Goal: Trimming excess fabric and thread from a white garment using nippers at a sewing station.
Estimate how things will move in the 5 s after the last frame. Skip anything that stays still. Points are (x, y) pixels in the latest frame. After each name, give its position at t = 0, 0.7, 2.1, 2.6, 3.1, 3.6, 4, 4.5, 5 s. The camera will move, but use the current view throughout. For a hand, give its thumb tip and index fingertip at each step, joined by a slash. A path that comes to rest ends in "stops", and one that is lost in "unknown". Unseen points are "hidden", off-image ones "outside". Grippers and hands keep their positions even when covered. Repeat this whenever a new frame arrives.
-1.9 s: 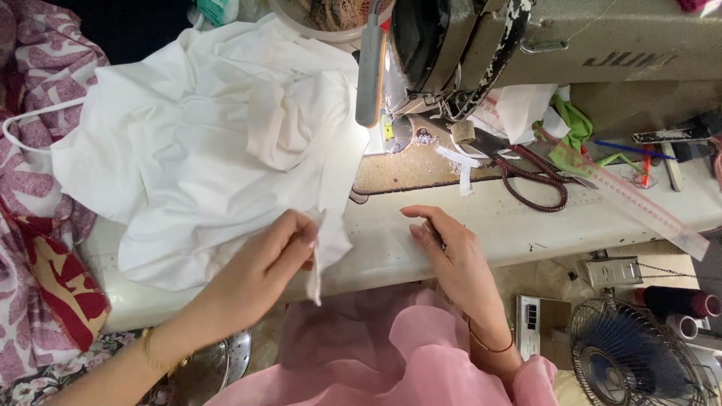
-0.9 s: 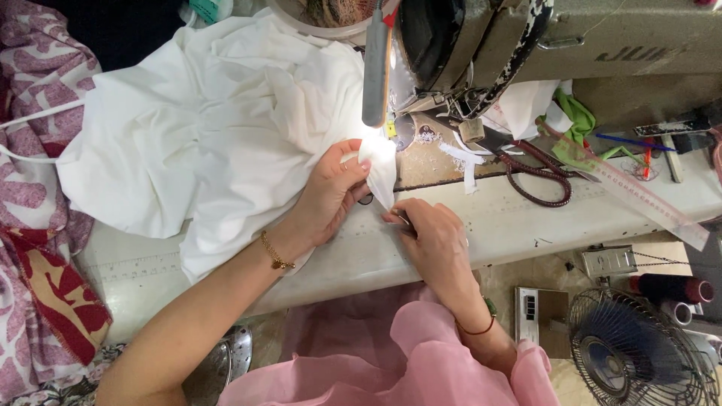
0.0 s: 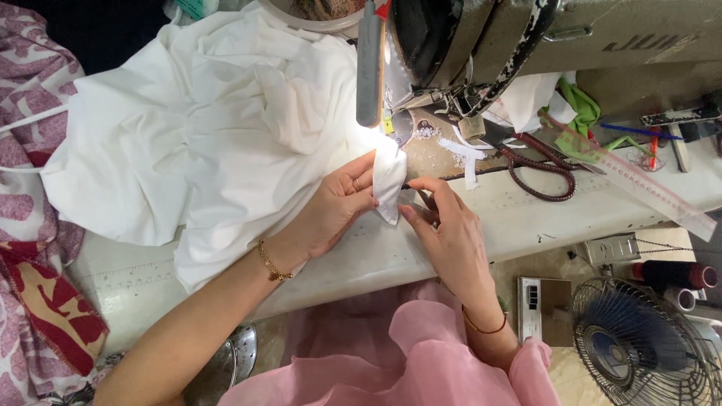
small metal thread nippers: (426, 200) (429, 211) (417, 250) (435, 239) (432, 245) (424, 231) (447, 176) (425, 174) (429, 171)
left hand: (383, 191)/(395, 149) (398, 221)/(422, 189) (344, 152)/(340, 155) (403, 236)/(397, 223) (384, 251)/(379, 238) (349, 241)/(345, 239) (377, 203)/(386, 197) (383, 184)/(400, 179) (386, 191)/(396, 187)
right hand: (401, 207)/(416, 183) (405, 214)/(429, 173) (397, 251)/(402, 243) (414, 228)/(420, 227) (408, 241)/(391, 225) (392, 232)/(391, 231) (420, 170)/(429, 173) (405, 172)/(409, 160) (406, 163)/(418, 168)

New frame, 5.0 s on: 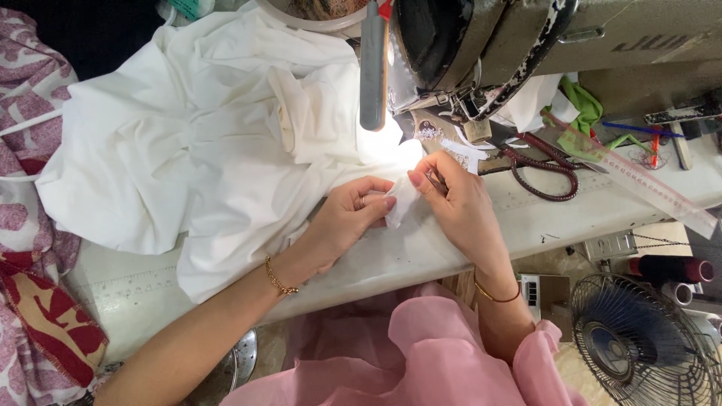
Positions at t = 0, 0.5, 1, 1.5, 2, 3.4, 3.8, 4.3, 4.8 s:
small metal thread nippers: (437, 180) (444, 180) (434, 185) (435, 184) (443, 186) (437, 188) (436, 178) (415, 199) (407, 195)
right hand: (413, 173)/(425, 177) (429, 178)/(438, 160) (411, 175)/(421, 178) (410, 175)/(421, 181) (424, 177)/(426, 166) (409, 181)/(419, 185) (418, 180)/(436, 166) (407, 206)/(416, 193) (403, 204)/(414, 198)

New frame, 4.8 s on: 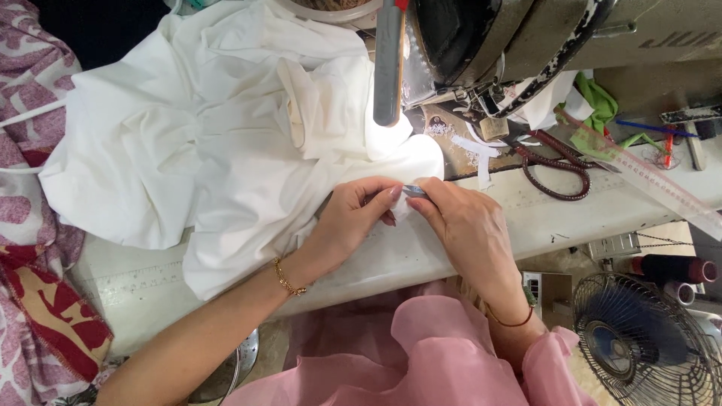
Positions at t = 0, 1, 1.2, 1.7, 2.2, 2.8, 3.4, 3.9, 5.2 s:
small metal thread nippers: (415, 192) (454, 186) (442, 195) (442, 190) (462, 204) (480, 200) (481, 198) (424, 256) (422, 228)
left hand: (397, 191)/(409, 196) (397, 191)/(405, 196) (399, 194)/(404, 198) (403, 198)/(404, 196) (411, 212)/(410, 208) (422, 223)/(421, 216) (418, 219)/(418, 213) (413, 208)/(413, 200) unknown
right hand: (411, 200)/(422, 194) (431, 191)/(441, 169) (417, 188)/(424, 183) (417, 180)/(424, 189) (446, 207)/(437, 190) (466, 193)/(440, 193) (448, 201)/(450, 185) (413, 264)/(403, 249) (405, 232)/(406, 213)

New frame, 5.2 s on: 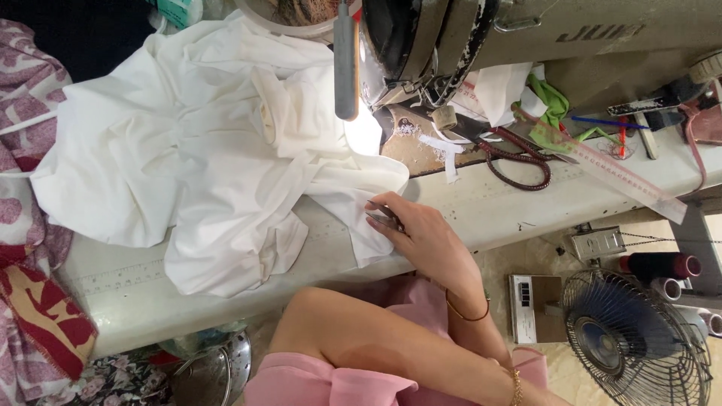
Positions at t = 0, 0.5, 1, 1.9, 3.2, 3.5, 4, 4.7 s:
small metal thread nippers: (387, 215) (396, 219) (431, 233) (421, 167) (407, 192) (408, 192) (408, 193) (406, 198)
right hand: (371, 219)/(373, 203) (375, 224)/(375, 208) (402, 239)/(405, 220) (399, 162)/(411, 166) (403, 199)/(398, 174) (404, 200)/(402, 174) (404, 199)/(403, 180) (402, 197)/(410, 187)

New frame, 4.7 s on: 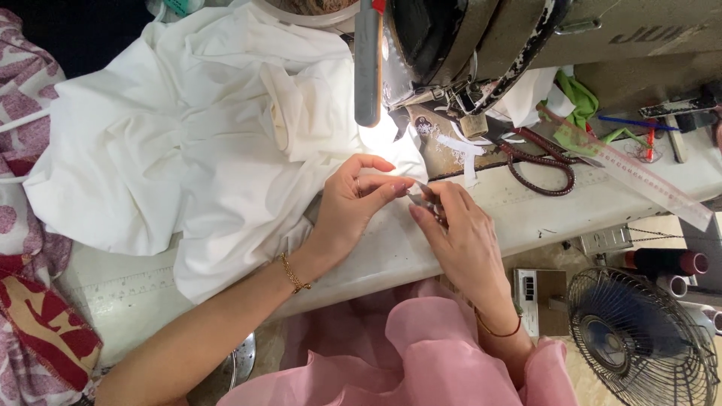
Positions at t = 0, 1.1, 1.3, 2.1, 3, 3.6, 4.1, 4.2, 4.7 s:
small metal thread nippers: (424, 203) (440, 167) (439, 174) (441, 182) (437, 180) (417, 183) (413, 184) (414, 184) (439, 186)
left hand: (394, 184)/(390, 169) (395, 183)/(402, 182) stops
right hand: (421, 203)/(428, 191) (421, 159)/(425, 168) (421, 164)/(425, 160) (415, 177)/(416, 169) (414, 174)/(415, 170) (408, 186)/(422, 184) (405, 185)/(416, 188) (405, 185)/(416, 189) (410, 183)/(423, 172)

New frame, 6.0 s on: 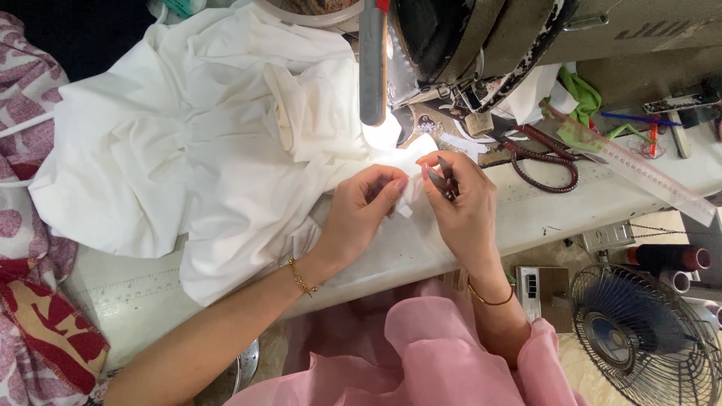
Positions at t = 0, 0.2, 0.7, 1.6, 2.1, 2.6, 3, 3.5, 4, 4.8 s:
small metal thread nippers: (442, 183) (443, 183) (448, 183) (426, 195) (426, 194) (427, 193) (428, 191) (427, 191) (426, 191) (444, 182)
right hand: (427, 172)/(429, 161) (428, 173)/(429, 163) (426, 173)/(428, 170) (420, 197)/(413, 210) (420, 193)/(412, 208) (422, 191)/(414, 211) (422, 193)/(414, 212) (420, 193)/(411, 210) (421, 192)/(411, 209) (422, 177)/(427, 166)

